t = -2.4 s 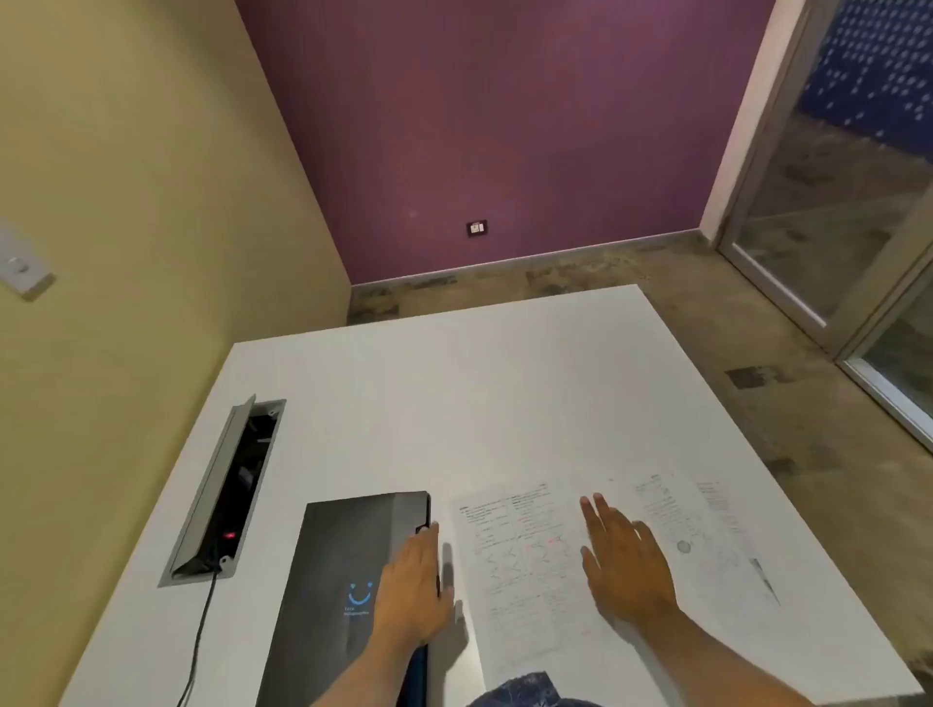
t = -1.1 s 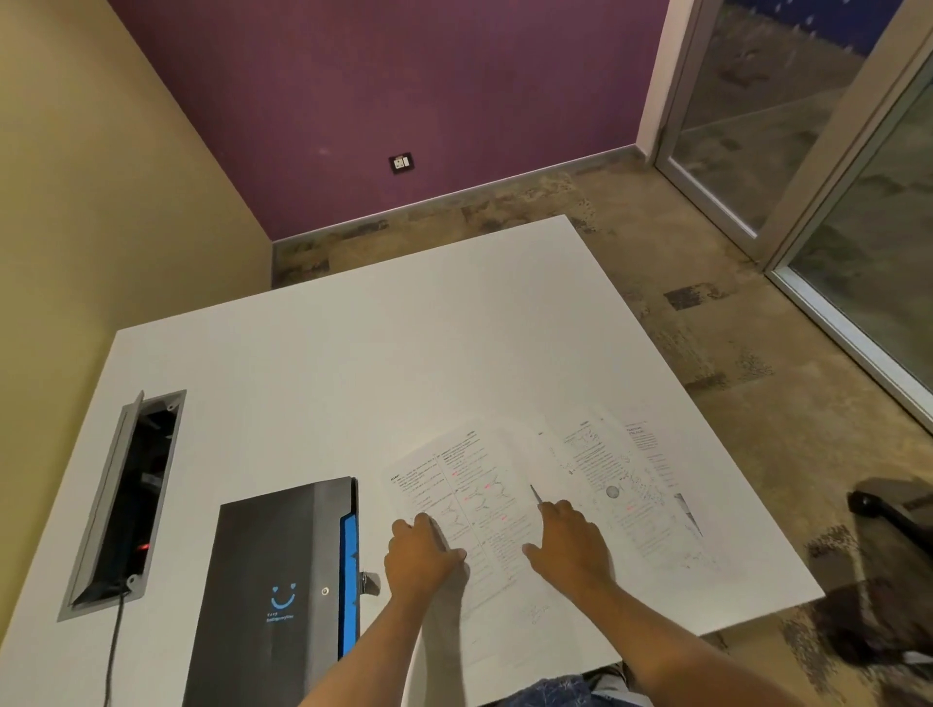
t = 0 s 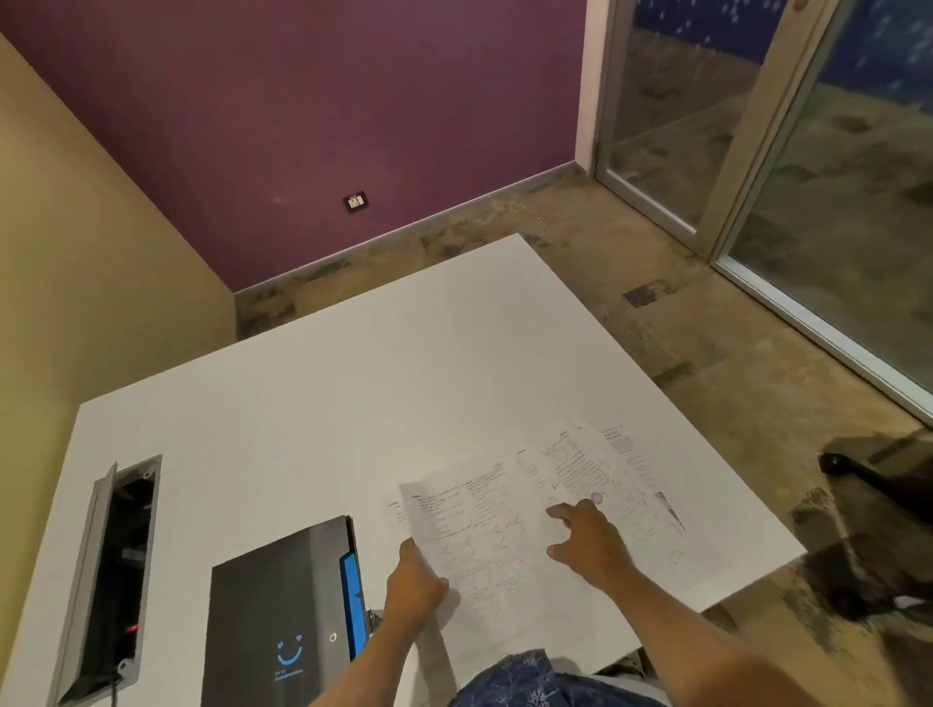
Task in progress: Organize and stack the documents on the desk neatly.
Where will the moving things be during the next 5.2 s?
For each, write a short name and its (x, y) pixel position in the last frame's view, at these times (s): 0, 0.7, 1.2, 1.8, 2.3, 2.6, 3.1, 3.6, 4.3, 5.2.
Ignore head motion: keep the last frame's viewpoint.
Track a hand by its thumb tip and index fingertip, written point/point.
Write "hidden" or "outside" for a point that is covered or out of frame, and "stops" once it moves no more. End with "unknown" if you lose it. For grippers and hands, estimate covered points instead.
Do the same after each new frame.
stack of printed white papers: (507, 561) (503, 554) (511, 550) (521, 557) (524, 548) (517, 545) (500, 543) (505, 550) (511, 558) (486, 565)
left hand: (448, 577)/(424, 549) (461, 572)/(409, 552) (470, 565)/(416, 554) (470, 547)/(438, 538) (473, 547)/(440, 551) (475, 564)/(462, 554) (451, 574)/(441, 561) (457, 558)/(444, 548) (481, 559)/(460, 549) (456, 539)/(457, 527)
right hand: (549, 550)/(552, 509) (561, 535)/(566, 502) (546, 542)/(558, 516) (549, 536)/(570, 508) (543, 519)/(534, 486) (536, 517)/(531, 490) (570, 496)/(614, 473) (573, 478)/(593, 472) (531, 530)/(531, 490) (506, 525)/(507, 488)

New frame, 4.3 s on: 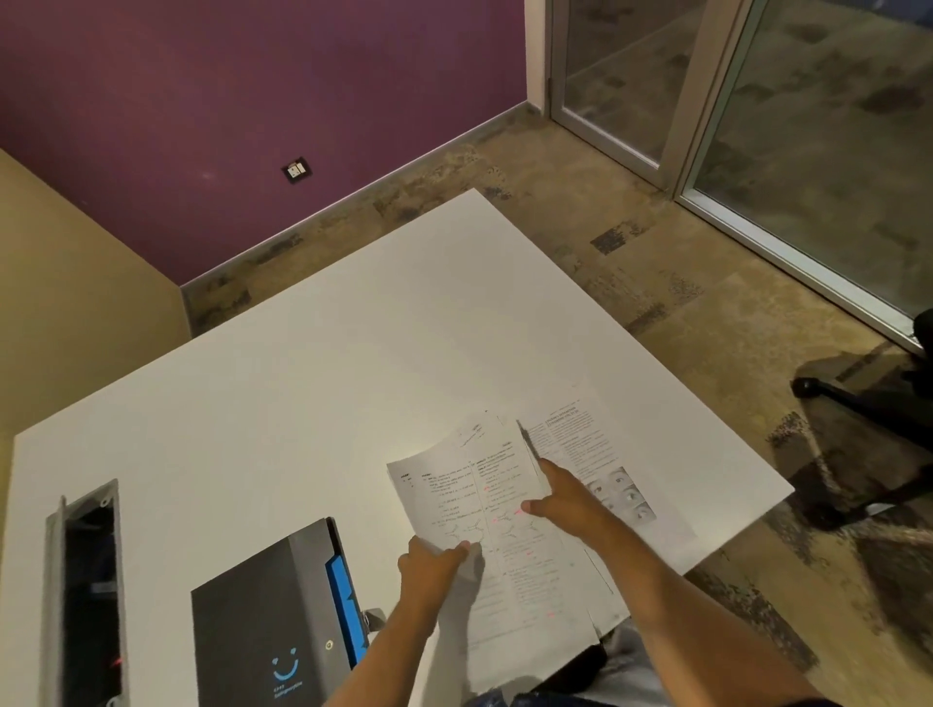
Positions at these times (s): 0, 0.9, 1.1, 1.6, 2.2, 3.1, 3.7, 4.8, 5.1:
stack of printed white papers: (503, 542) (477, 553) (476, 553) (480, 545) (499, 541) (491, 506) (456, 475) (457, 494) (455, 498)
left hand: (472, 546)/(450, 537) (442, 535)/(443, 517) (442, 547)/(437, 523) (449, 539)/(446, 514) (463, 533)/(454, 513) (450, 517)/(450, 496) (435, 499)/(435, 462) (432, 530)/(418, 491) (429, 530)/(415, 497)
right hand: (520, 509)/(517, 466) (493, 512)/(490, 471) (515, 498)/(520, 476) (586, 495)/(637, 460) (580, 491)/(586, 494) (519, 481)/(509, 471) (486, 482)/(477, 441) (495, 506)/(491, 454) (495, 505)/(491, 459)

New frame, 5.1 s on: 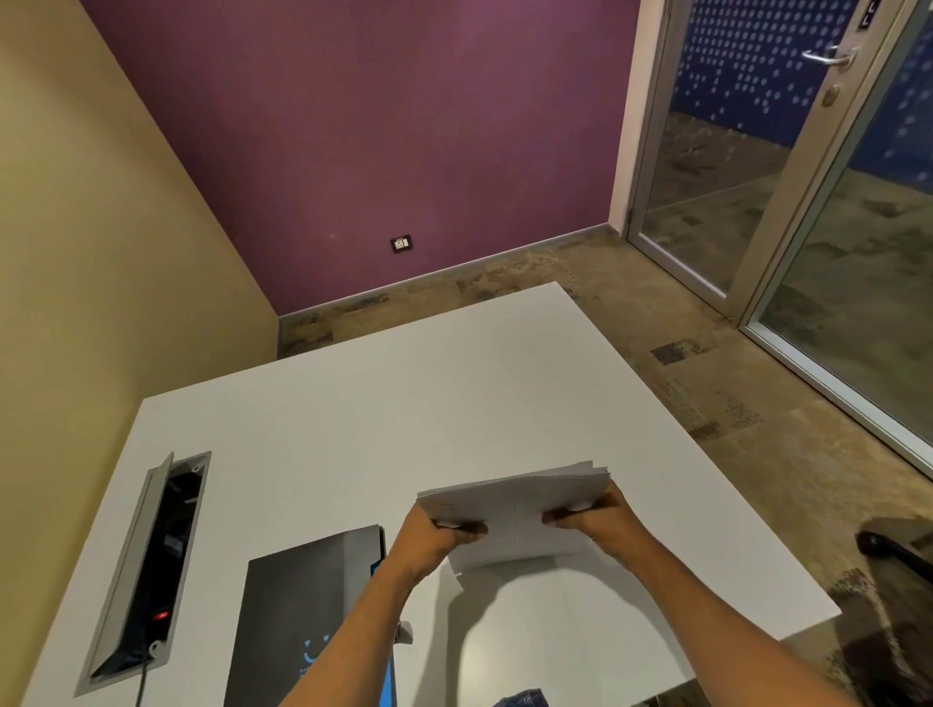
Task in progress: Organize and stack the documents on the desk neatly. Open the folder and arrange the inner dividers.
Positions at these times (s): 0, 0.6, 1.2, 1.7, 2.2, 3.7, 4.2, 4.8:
stack of printed white papers: (510, 518) (511, 522) (519, 548) (534, 548) (524, 543) stops
left hand: (482, 541)/(477, 508) (473, 538)/(474, 541) (471, 587)/(464, 582) (490, 587)/(482, 583) (483, 591)/(467, 577) (524, 644)/(514, 605) (454, 568)/(450, 590) (340, 595)/(339, 602)
right hand: (545, 531)/(546, 493) (553, 523)/(551, 511) (543, 538)/(541, 509) (563, 539)/(561, 518) (565, 541)/(563, 516) (580, 581)/(591, 561) (526, 539)/(522, 508) (395, 602)/(383, 580)

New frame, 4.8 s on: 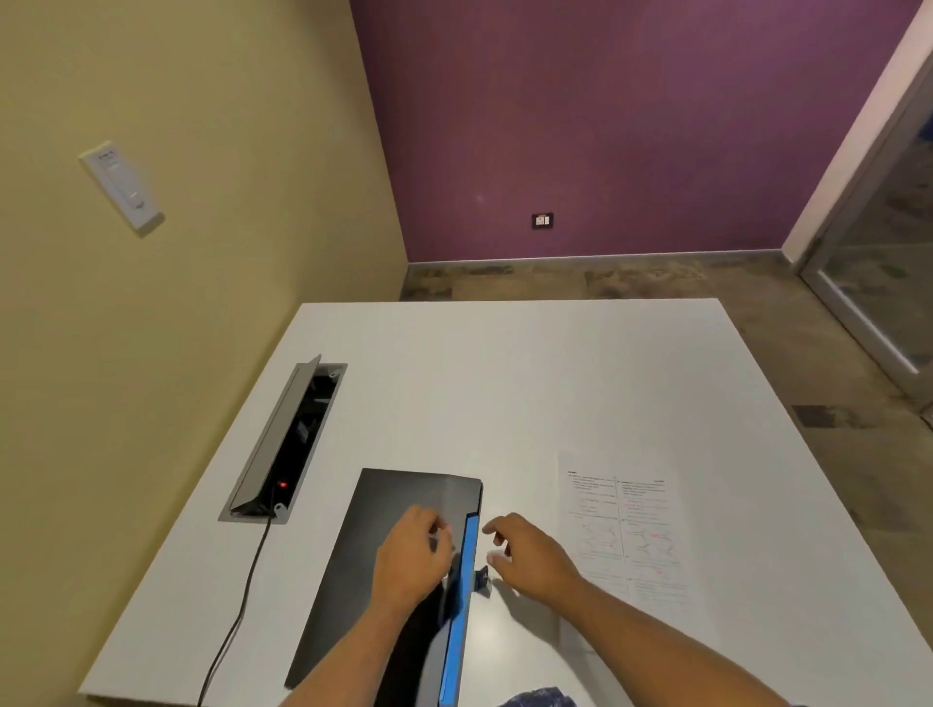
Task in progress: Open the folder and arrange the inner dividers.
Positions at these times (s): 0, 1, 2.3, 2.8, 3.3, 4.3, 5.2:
black accordion folder with blue dividers: (397, 576) (399, 577) (429, 541) (441, 537) (454, 527) (455, 535) (469, 539)
left hand: (448, 530)/(445, 535) (400, 571)/(336, 554) (460, 467)/(437, 457) (467, 471)/(448, 468) (473, 495)/(458, 464) (477, 489)/(467, 487) (453, 483)/(448, 476)
right hand: (492, 555)/(484, 532) (481, 588)/(488, 566) (477, 486)/(475, 486) (493, 482)/(486, 485) (508, 476)/(500, 480) (517, 483)/(507, 488) (561, 504)/(557, 504)

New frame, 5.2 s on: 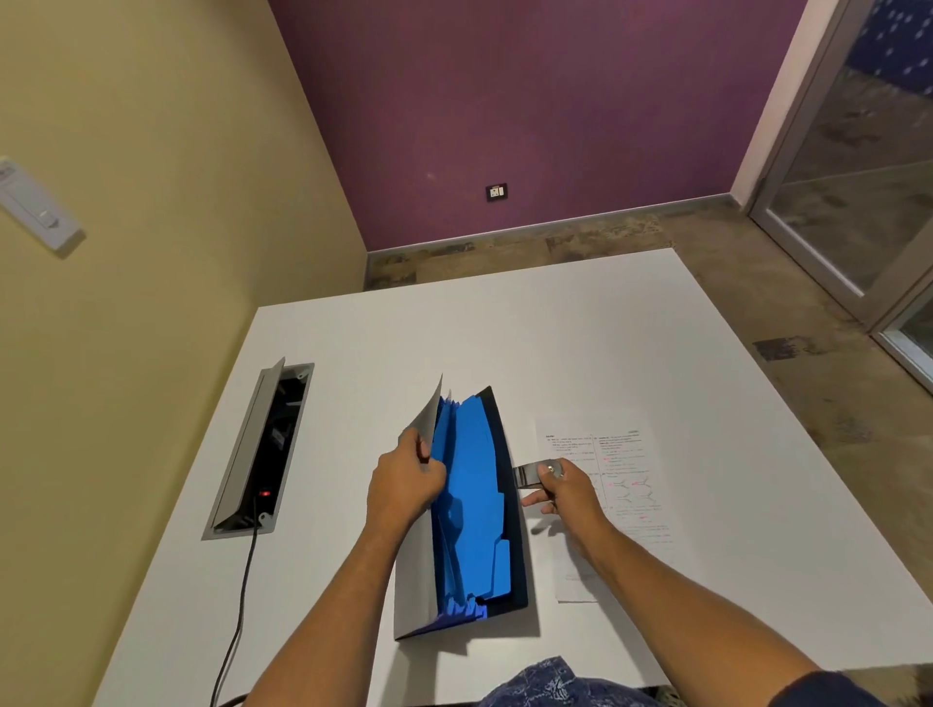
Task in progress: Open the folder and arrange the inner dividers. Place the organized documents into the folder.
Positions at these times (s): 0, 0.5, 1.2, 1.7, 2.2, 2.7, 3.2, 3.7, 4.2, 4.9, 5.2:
left hand: (432, 464)/(425, 458) (428, 464)/(443, 447) (456, 477)/(448, 454) (466, 491)/(454, 465) (441, 468)/(426, 435) (415, 462)/(409, 426) (395, 459)/(396, 421) (374, 467)/(380, 436) (427, 477)/(428, 437) (424, 471)/(420, 432) (419, 470)/(417, 431)
right hand: (541, 468)/(538, 469) (537, 469)/(530, 472) (536, 479)/(536, 476) (530, 494)/(527, 492) (532, 492)/(526, 491) (540, 492)/(533, 489) (549, 494)/(543, 492) (553, 497)/(550, 498) (573, 480)/(579, 499) (629, 552)/(689, 548) (635, 548)/(669, 554)

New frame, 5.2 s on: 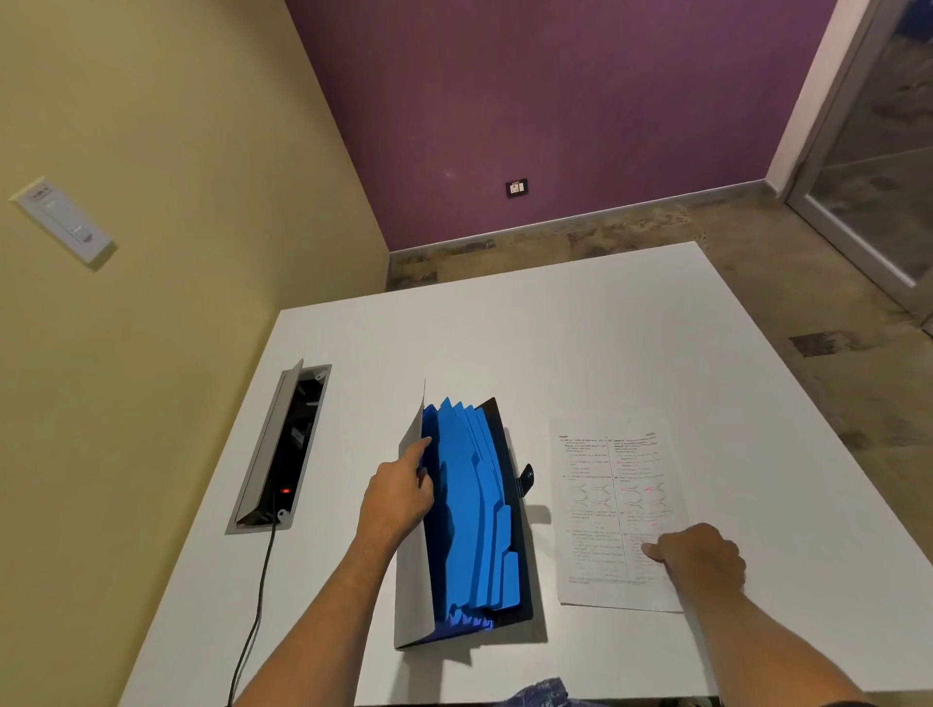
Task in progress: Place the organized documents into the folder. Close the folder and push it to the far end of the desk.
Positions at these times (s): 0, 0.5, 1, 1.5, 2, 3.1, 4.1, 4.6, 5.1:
stack of printed white papers: (620, 504) (617, 504) (599, 497) (616, 401) (595, 422) (506, 500) (473, 512) (476, 523) (503, 522)
black accordion folder with blue dividers: (462, 522) (463, 522) (462, 523) (462, 522) (462, 519) (447, 528) (479, 527) (485, 528) (494, 529)
left hand: (424, 472)/(422, 433) (428, 470)/(426, 434) (428, 472)/(428, 435) (430, 469)/(428, 435) (428, 467)/(428, 432) (433, 472)/(429, 435) (446, 469)/(441, 432) (459, 470)/(455, 432) (485, 477)/(474, 440)
right hand: (645, 554)/(682, 562) (643, 549)/(654, 536) (625, 526)/(626, 510) (636, 455)/(649, 433) (631, 422)/(635, 421) (522, 459)/(521, 452) (471, 476)/(472, 454) (468, 493)/(487, 458) (514, 495)/(559, 464)

